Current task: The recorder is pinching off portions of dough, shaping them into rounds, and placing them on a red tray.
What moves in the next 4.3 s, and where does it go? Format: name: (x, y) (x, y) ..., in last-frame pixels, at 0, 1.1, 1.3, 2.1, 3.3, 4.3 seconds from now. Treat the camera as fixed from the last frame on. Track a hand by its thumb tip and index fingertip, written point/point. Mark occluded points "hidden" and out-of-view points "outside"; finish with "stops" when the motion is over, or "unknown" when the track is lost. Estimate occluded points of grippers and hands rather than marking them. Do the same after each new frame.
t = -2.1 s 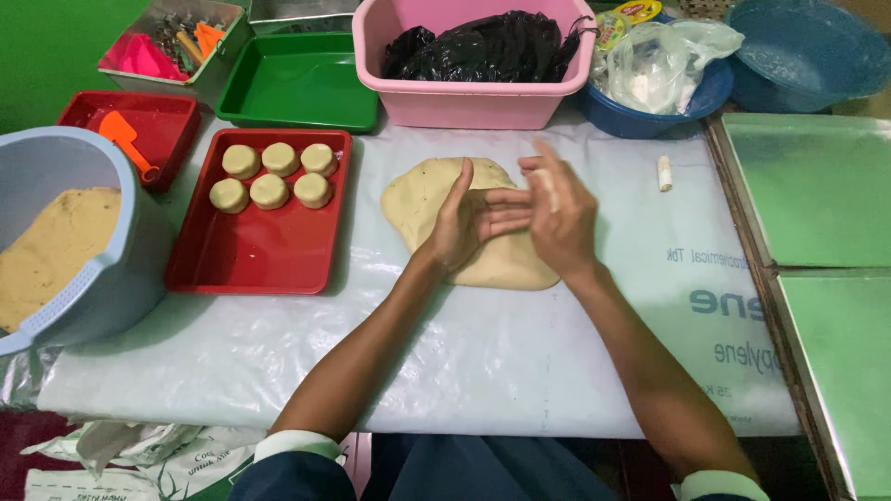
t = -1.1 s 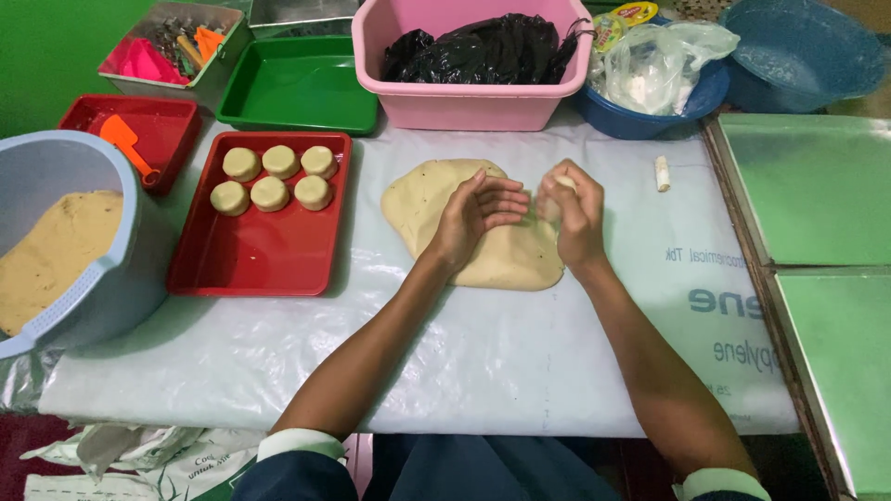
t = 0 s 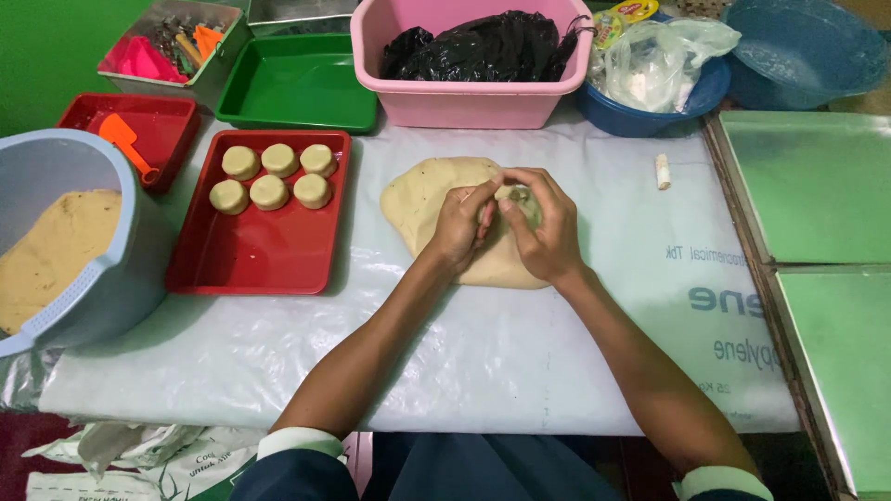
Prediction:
small round piece of dough: (477, 216) (494, 205) (500, 193) (512, 195) (516, 193) (529, 191)
left hand: (496, 177)/(486, 223) (494, 174)/(499, 170) (515, 189)/(504, 167) (512, 185)/(513, 170) (519, 200)/(500, 163) (539, 204)/(521, 191)
right hand: (501, 199)/(499, 175) (479, 232)/(495, 175) (501, 213)/(502, 160) (509, 209)/(508, 151) (516, 210)/(504, 162) (511, 209)/(524, 194)

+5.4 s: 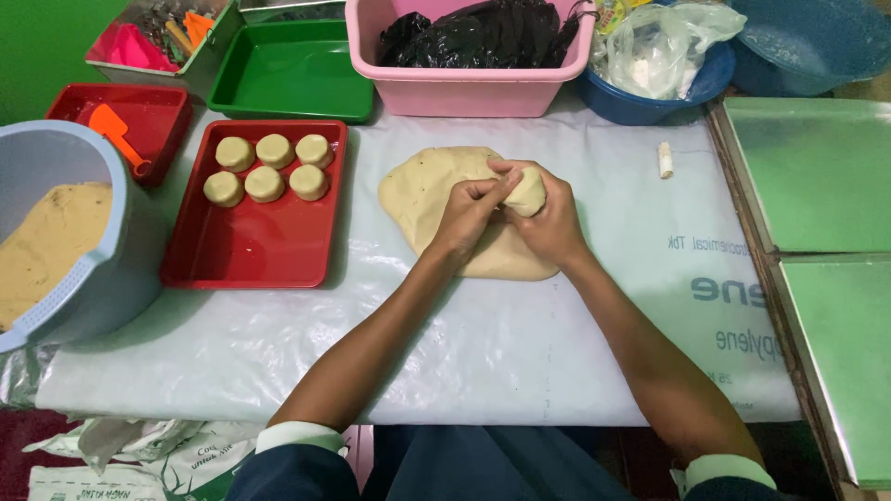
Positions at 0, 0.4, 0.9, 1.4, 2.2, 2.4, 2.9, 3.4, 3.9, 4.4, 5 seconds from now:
small round piece of dough: (525, 192) (531, 191) (538, 183) (541, 193) (496, 210) (488, 210) (484, 211) (513, 195) (555, 195) (508, 187) (489, 201)
left hand: (511, 179)/(515, 199) (530, 188)/(529, 184) (484, 158)/(507, 175) (495, 169)/(515, 173) (515, 179)/(519, 176) (498, 165)/(511, 183) (494, 158)/(503, 203) (445, 148)/(500, 149) (487, 168)/(516, 166) (483, 160)/(498, 144) (513, 173)/(522, 180)
right hand: (501, 211)/(492, 170) (507, 206)/(511, 154) (501, 185)/(514, 151) (500, 183)/(525, 198) (486, 232)/(493, 151) (477, 238)/(495, 146) (496, 203)/(508, 147) (492, 191)/(488, 164) (524, 160)/(527, 214) (490, 209)/(500, 146) (489, 222)/(497, 155)

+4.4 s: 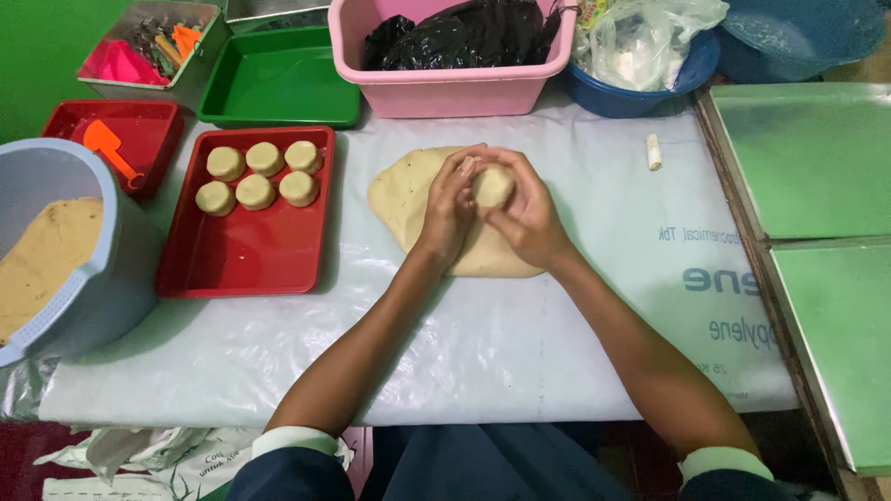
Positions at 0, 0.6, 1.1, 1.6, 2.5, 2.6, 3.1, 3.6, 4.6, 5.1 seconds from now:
small round piece of dough: (493, 188) (476, 203) (474, 215) (482, 194) (497, 198) (499, 200) (507, 199) (509, 205) (517, 192) (506, 199)
left hand: (467, 162)/(482, 146) (498, 174)/(508, 180) (481, 164)/(487, 211) (452, 152)/(491, 157) (502, 185)/(483, 144) (502, 186)/(484, 146) (492, 186)/(488, 157) (509, 203)/(498, 164) (480, 167)/(490, 164) (502, 189)/(496, 166)
right hand: (475, 210)/(482, 147) (475, 223)/(480, 156) (483, 206)/(485, 154) (471, 222)/(472, 158) (479, 220)/(484, 149) (473, 215)/(475, 164) (480, 203)/(495, 187) (481, 200)/(490, 197) (488, 198)/(509, 179) (487, 199)/(496, 181)

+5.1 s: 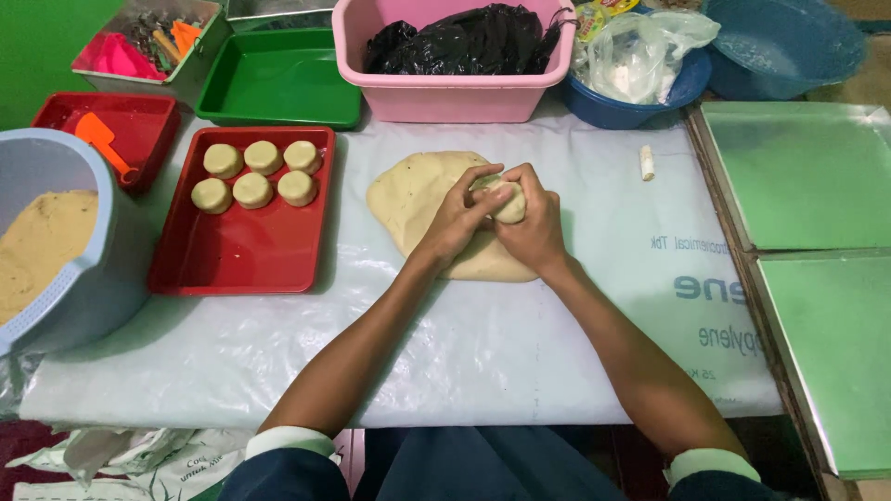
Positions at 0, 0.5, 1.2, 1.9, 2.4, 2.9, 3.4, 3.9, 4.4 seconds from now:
small round piece of dough: (508, 202) (481, 195) (458, 217) (477, 194) (472, 197) (463, 205) (467, 207) (486, 202) (497, 201)
left hand: (504, 191)/(498, 169) (481, 167)/(494, 171) (461, 161)/(487, 185) (493, 177)/(476, 162) (507, 196)/(485, 164) (471, 164)/(482, 177) (472, 164)/(482, 213) (499, 197)/(494, 174) (504, 198)/(490, 156)
right hand: (489, 201)/(499, 184) (481, 216)/(482, 177) (474, 218)/(472, 167) (475, 216)/(470, 182) (481, 204)/(466, 174) (487, 216)/(487, 155) (488, 198)/(484, 178) (471, 227)/(474, 166) (470, 212)/(483, 174)

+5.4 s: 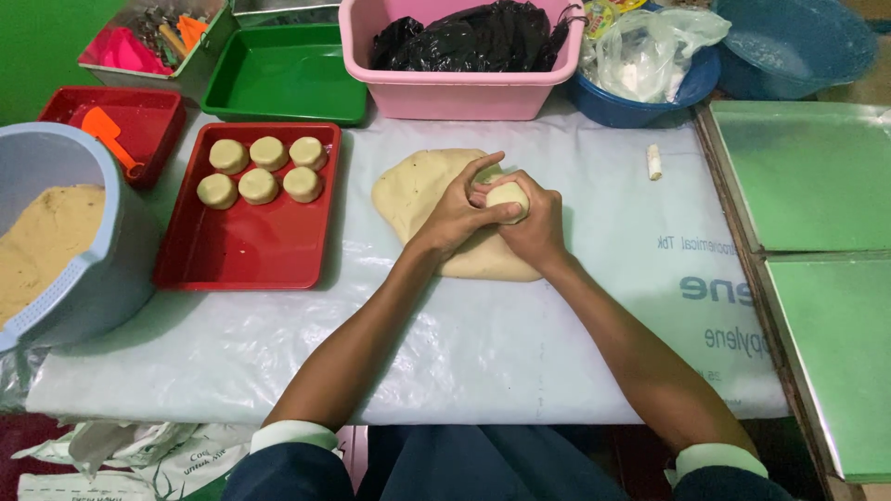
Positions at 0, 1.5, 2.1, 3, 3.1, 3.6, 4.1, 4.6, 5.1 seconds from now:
small round piece of dough: (507, 203) (501, 194) (495, 187) (498, 196) (495, 195) (504, 198) (504, 189) (505, 203) (502, 186)
left hand: (517, 213)/(501, 150) (499, 191)/(483, 151) (491, 178)/(473, 154) (510, 205)/(482, 142) (508, 201)/(481, 144) (508, 197)/(478, 147) (508, 201)/(481, 148) (504, 194)/(489, 149) (490, 180)/(474, 154)
right hand: (490, 195)/(490, 192) (480, 207)/(495, 157) (477, 209)/(487, 154) (478, 223)/(479, 158) (485, 226)/(477, 158) (473, 206)/(502, 175) (486, 211)/(500, 172) (481, 222)/(472, 172) (473, 204)/(498, 169)

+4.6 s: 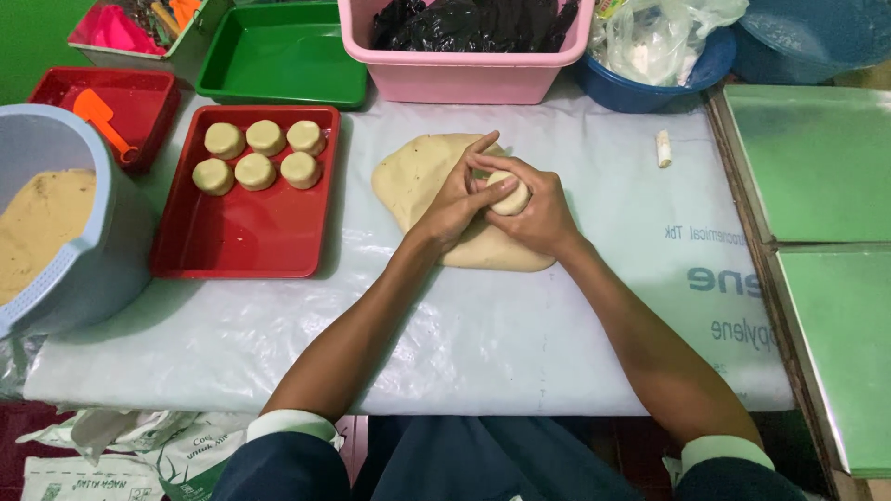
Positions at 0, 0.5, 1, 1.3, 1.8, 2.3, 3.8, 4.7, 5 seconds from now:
small round piece of dough: (507, 192) (504, 174) (510, 189) (505, 177) (503, 186) (505, 178) (500, 175) (497, 186) (497, 194)
left hand: (506, 183)/(490, 135) (492, 168)/(475, 141) (506, 177)/(482, 143) (511, 186)/(486, 140) (513, 196)/(491, 141) (498, 158)/(489, 143) (506, 184)/(467, 122) (509, 191)/(476, 126) (513, 191)/(482, 126)
right hand: (482, 211)/(473, 159) (474, 192)/(500, 156) (480, 196)/(481, 172) (481, 206)/(490, 163) (477, 205)/(481, 159) (469, 194)/(484, 162) (474, 198)/(480, 136) (475, 201)/(476, 171) (467, 209)/(469, 180)

